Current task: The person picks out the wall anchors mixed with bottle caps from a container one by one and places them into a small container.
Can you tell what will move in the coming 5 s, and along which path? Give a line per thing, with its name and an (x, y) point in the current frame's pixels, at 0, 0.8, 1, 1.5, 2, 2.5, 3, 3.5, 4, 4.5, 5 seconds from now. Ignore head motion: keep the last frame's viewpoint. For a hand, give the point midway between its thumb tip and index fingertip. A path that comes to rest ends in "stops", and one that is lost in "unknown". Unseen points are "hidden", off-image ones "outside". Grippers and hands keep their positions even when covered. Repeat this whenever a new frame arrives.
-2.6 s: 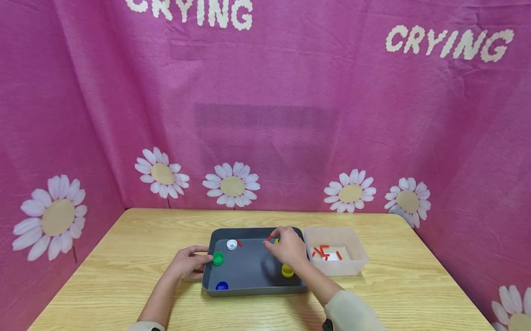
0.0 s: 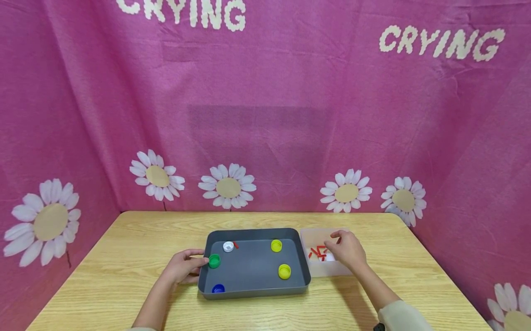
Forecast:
right hand: (329, 237) (307, 228) (297, 228) (276, 234) (258, 239) (247, 243) (244, 244) (241, 244) (241, 243) (243, 243) (247, 243)

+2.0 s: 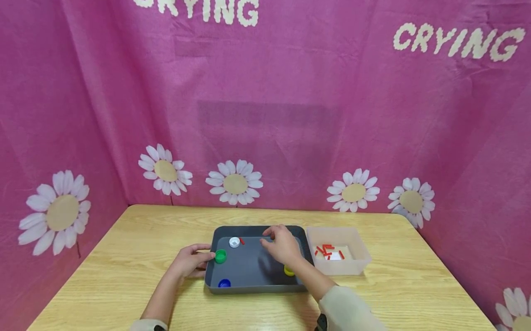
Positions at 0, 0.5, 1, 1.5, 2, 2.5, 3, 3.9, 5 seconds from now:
red plastic wall anchor: (242, 241) (242, 241) (242, 241) (242, 241) (242, 241) (243, 241) (244, 243) (255, 243) (302, 237)
right hand: (265, 236) (254, 239) (250, 240) (248, 240) (247, 240) (249, 240) (254, 240) (263, 241) (310, 238)

